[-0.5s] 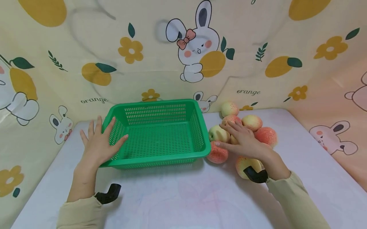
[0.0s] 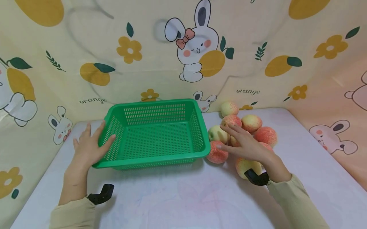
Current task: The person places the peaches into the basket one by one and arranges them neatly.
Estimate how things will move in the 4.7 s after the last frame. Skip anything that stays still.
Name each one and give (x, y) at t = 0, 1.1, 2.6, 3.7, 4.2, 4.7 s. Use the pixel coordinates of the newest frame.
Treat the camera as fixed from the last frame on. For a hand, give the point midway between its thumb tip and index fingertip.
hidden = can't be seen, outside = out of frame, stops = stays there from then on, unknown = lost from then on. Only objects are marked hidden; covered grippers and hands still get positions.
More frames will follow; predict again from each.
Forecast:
red peach: (217, 153) (217, 153) (216, 151) (223, 135) (220, 121) (209, 111)
right hand: (223, 137) (226, 133) (217, 146) (228, 130) (225, 114) (215, 104)

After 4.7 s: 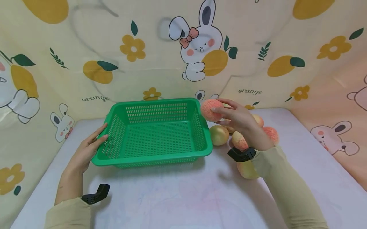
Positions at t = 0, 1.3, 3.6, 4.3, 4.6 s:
red peach: (212, 110) (179, 104) (176, 122) stops
right hand: (217, 104) (184, 98) (177, 115) (180, 105) (185, 106)

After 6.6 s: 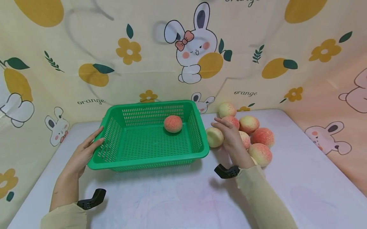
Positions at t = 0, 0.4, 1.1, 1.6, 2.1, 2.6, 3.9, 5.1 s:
pale yellow peach with pink blush: (214, 137) (214, 138) (214, 135) (216, 127) (215, 116) (204, 111) (167, 112) (154, 117)
right hand: (217, 121) (214, 126) (215, 128) (219, 119) (218, 108) (207, 104) (169, 105) (154, 111)

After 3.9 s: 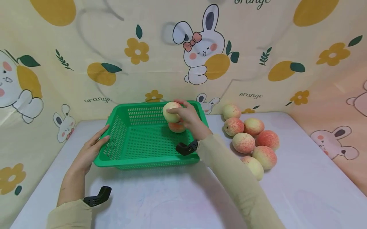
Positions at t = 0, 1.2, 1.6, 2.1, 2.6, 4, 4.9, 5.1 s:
pale yellow peach with pink blush: (173, 112) (159, 117) (155, 119) (157, 125) (161, 125) stops
right hand: (174, 105) (159, 110) (155, 115) (157, 120) (164, 117) (191, 117) (225, 129) (232, 132)

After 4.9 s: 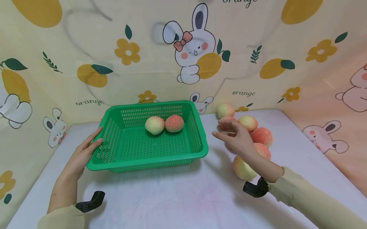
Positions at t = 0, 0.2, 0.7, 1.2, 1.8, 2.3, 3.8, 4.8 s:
pale yellow peach: (245, 167) (245, 167) (245, 167) (245, 167) (245, 167) (244, 166) (226, 151) (218, 133)
right hand: (219, 128) (225, 131) (232, 137) (238, 143) (243, 149) (245, 153) (227, 144) (219, 125)

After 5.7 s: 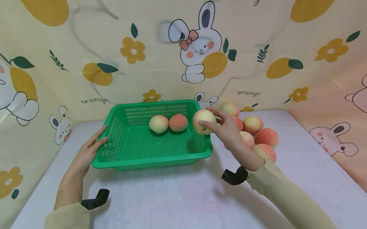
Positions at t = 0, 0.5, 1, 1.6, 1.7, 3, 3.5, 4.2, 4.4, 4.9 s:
pale yellow peach: (204, 122) (193, 117) (183, 119) (181, 127) (181, 131) (179, 139) stops
right hand: (206, 114) (195, 109) (183, 111) (179, 119) (179, 122) (181, 126) (183, 121) (197, 119) (202, 120) (219, 124)

